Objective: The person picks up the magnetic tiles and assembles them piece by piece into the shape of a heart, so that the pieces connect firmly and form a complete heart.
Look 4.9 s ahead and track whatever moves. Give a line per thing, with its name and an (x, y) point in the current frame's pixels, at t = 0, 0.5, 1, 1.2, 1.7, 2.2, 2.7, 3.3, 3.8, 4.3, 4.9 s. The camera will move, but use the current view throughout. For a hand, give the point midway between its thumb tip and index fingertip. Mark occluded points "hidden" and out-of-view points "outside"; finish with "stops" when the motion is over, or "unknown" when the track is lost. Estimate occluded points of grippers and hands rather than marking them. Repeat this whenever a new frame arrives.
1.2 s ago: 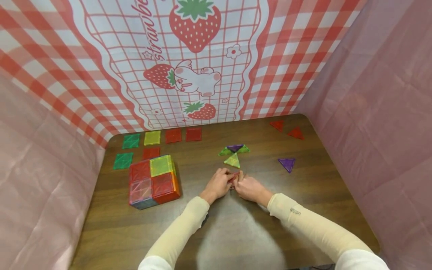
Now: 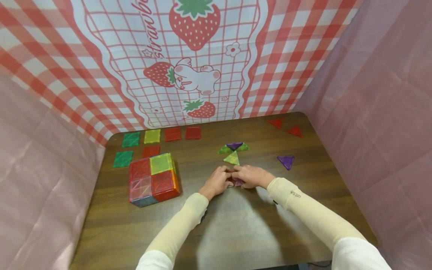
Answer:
pink and red trapezoid of joined triangle tiles: (235, 181) (235, 181) (234, 181) (235, 180) (235, 178) (234, 179) (233, 178) (233, 178) (232, 176) (233, 174) (236, 163)
light green triangle tile: (232, 158) (232, 158) (232, 158) (232, 158) (232, 158) (231, 159) (254, 161) (256, 162) (256, 162) (256, 162) (264, 164)
left hand: (238, 179) (237, 179) (237, 178) (237, 177) (234, 179) (232, 179) (231, 179) (231, 178) (232, 176) (232, 172) (236, 163)
right hand: (241, 182) (241, 183) (242, 183) (246, 182) (244, 161) (236, 161) (260, 163) (274, 142) (274, 145) (270, 147) (267, 163)

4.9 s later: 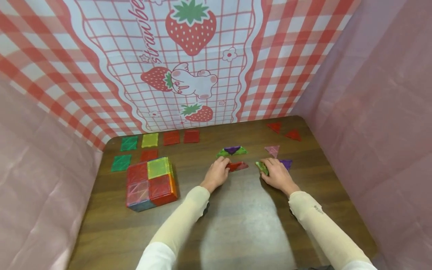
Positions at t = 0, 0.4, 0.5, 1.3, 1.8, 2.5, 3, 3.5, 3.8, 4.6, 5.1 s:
light green triangle tile: (262, 167) (262, 167) (262, 167) (263, 168) (263, 168) (246, 176) (241, 176) (244, 178) (240, 178) stops
left hand: (234, 166) (237, 161) (237, 161) (238, 160) (237, 159) (248, 181) (241, 184) (234, 178) stops
right hand: (264, 166) (266, 166) (266, 166) (266, 167) (266, 167) (249, 177) (243, 176) (245, 174) (241, 176) (291, 158) (289, 166)

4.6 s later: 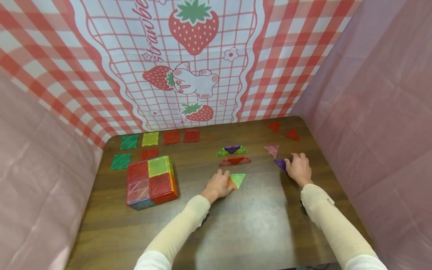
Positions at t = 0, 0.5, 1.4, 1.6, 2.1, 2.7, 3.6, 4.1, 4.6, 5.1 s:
light green triangle tile: (238, 179) (237, 179) (237, 178) (237, 179) (237, 179) (239, 176) (239, 171) stops
orange triangle tile: (232, 184) (231, 183) (231, 183) (231, 182) (230, 184) (234, 181) (233, 174) stops
purple triangle tile: (281, 164) (282, 170) (248, 182) (246, 182) (245, 182) (249, 178) (250, 170) stops
left hand: (236, 180) (237, 180) (236, 180) (236, 180) (236, 181) (236, 174) stops
right hand: (290, 158) (288, 165) (254, 177) (252, 177) (249, 178) (250, 175) (250, 170) stops

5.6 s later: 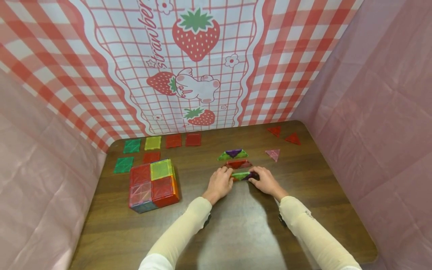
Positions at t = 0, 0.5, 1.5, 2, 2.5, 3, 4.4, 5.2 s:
pink triangle tile: (273, 154) (272, 153) (275, 178) (241, 196) (235, 198) (228, 202) stops
red triangle tile: (294, 139) (294, 139) (294, 139) (294, 139) (294, 139) hidden (287, 173) (235, 197)
left hand: (237, 175) (232, 174) (225, 194) (238, 198) (240, 198) (234, 200) (230, 199) (229, 200)
right hand: (252, 175) (277, 162) (281, 184) (249, 203) (242, 206) (289, 143) (292, 183) (246, 204)

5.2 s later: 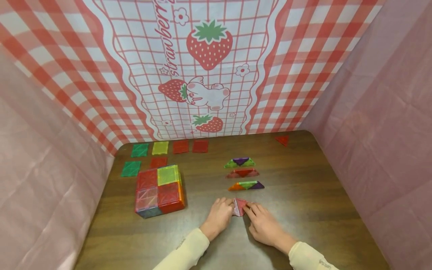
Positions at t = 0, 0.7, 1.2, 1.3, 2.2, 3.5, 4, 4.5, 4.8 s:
pink triangle tile: (236, 208) (235, 209) (235, 209) (236, 209) (236, 209) (235, 208) (235, 208) (236, 199) (237, 198)
red triangle tile: (242, 205) (243, 205) (243, 205) (243, 205) (244, 205) (244, 205) (243, 205) (246, 198) (247, 196)
red triangle tile: (283, 140) (283, 140) (282, 140) (281, 139) (287, 156) (253, 209) (252, 209) (256, 199) (255, 197)
left hand: (235, 208) (238, 207) (239, 207) (239, 208) (239, 208) (239, 205) (238, 206) (239, 197) (240, 197)
right hand: (252, 213) (260, 198) (288, 144) (287, 145) (292, 165) (261, 210) (257, 206) (260, 197) (260, 194)

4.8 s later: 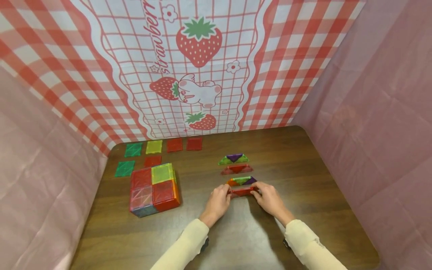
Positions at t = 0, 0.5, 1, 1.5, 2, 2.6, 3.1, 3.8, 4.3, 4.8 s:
red square tile: (194, 145) (194, 145) (194, 145) (194, 145) (194, 145) (194, 145) (195, 143) (197, 152) (200, 177) (203, 179)
left hand: (234, 193) (234, 192) (235, 191) (235, 193) (236, 193) (224, 177) (208, 151) (211, 167) (214, 190) (207, 182)

